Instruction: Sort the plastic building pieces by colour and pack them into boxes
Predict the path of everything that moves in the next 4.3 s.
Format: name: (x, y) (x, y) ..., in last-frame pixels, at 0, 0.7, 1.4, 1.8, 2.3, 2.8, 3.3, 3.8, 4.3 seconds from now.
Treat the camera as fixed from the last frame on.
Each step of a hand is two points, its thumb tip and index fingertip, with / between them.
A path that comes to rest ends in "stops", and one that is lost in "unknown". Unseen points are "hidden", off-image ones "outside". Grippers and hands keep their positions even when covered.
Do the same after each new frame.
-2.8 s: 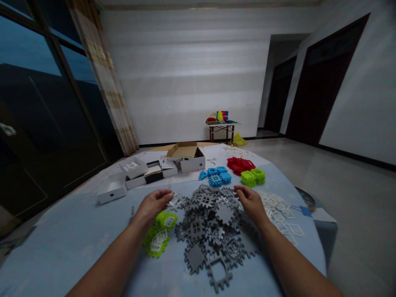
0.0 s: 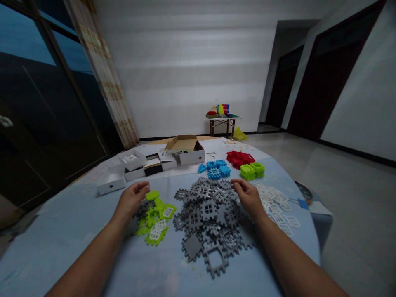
white plastic lattice insert: (168, 212) (168, 212) (161, 223) (161, 209) (214, 180) hidden hidden hidden hidden
white plastic window insert: (158, 229) (158, 229) (158, 229) (158, 229) (158, 229) (158, 229) (154, 236) (156, 221) hidden
left hand: (150, 187)/(149, 184) (120, 206)/(122, 202) stops
right hand: (234, 184)/(231, 183) (171, 215)/(167, 210) (160, 227)/(164, 226) (164, 215)/(161, 212) (216, 183)/(210, 180) (225, 184)/(219, 181) (150, 238)/(153, 230) (158, 224)/(152, 220) (231, 177)/(228, 175)

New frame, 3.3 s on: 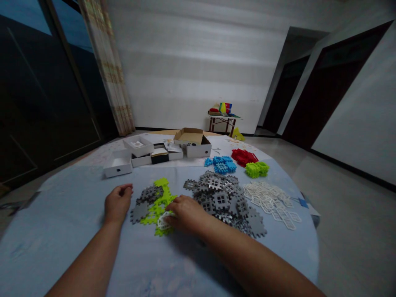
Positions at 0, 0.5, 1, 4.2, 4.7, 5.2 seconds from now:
white plastic window insert: (165, 220) (167, 206) hidden hidden hidden hidden
green arch-opening tile: (175, 202) (175, 202) (175, 202) (254, 164) (252, 165) hidden
right hand: (166, 221)/(167, 213) (172, 208)/(166, 204) (243, 171)/(240, 169) (261, 164)/(255, 160) (252, 167)/(251, 164) (193, 183)/(189, 181)

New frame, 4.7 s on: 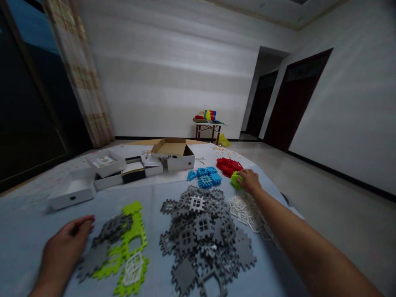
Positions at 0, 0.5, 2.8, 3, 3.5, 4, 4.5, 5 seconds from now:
white plastic window insert: (134, 266) (134, 266) (134, 266) (134, 266) (137, 271) (170, 212) hidden hidden
right hand: (239, 178)/(237, 175) (172, 208)/(167, 207) (230, 168)/(228, 166) (195, 187)/(192, 183) (139, 283)/(132, 269) (172, 215)/(166, 214) (241, 190)/(236, 186) (164, 240)/(157, 235)

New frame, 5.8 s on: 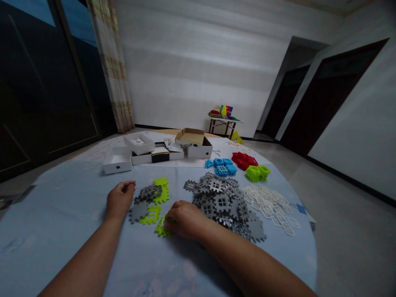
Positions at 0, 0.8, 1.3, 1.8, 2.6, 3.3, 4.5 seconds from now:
white plastic window insert: (167, 224) (217, 180) hidden hidden hidden hidden hidden
white four-pane window insert: hidden (165, 223) (165, 223) (165, 223) (187, 195) (177, 199) (170, 193)
green square frame tile: (164, 228) (164, 228) (164, 228) (164, 228) (188, 195) (195, 182) (251, 164)
left hand: (133, 185)/(135, 183) (134, 185)/(134, 182) (135, 185)/(135, 183) (133, 185)/(134, 183) (159, 184)/(161, 183) (179, 197)/(181, 191) (177, 192)/(173, 188)
right hand: (166, 228)/(166, 223) (217, 178)/(213, 179) (255, 179)/(251, 175) (183, 213)/(177, 208) (191, 208)/(187, 185) (195, 192)/(197, 172) (244, 165)/(242, 156)

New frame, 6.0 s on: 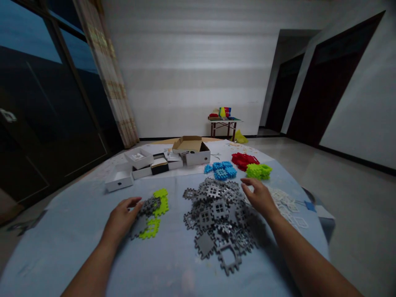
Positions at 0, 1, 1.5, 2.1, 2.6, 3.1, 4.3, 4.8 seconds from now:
small grey frame tile: (152, 203) (152, 203) (152, 203) (155, 179) (191, 177) (196, 179) hidden hidden
left hand: (143, 203)/(142, 200) (148, 205)/(144, 206) (151, 206)/(147, 204) (153, 183)/(151, 181) (160, 199)/(155, 192) (155, 211)/(154, 196) unknown
right hand: (244, 185)/(241, 182) (239, 190)/(234, 188) stops

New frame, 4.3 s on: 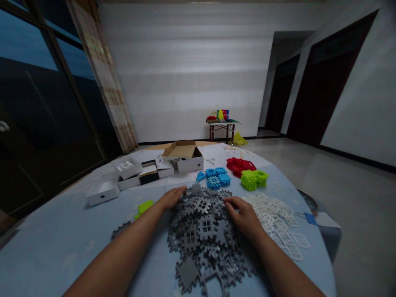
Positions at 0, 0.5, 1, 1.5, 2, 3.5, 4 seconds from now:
green square frame tile: (128, 252) (128, 252) (128, 252) (128, 252) (128, 252) (129, 249) (177, 217)
solid grey square tile: hidden (113, 251) (113, 248) (183, 235) stops
right hand: (228, 205)/(222, 203) (228, 207)/(223, 204) (228, 208)/(223, 205) (229, 207)/(225, 204) (228, 207)/(223, 205) (227, 208)/(223, 206) (206, 226)/(205, 203)

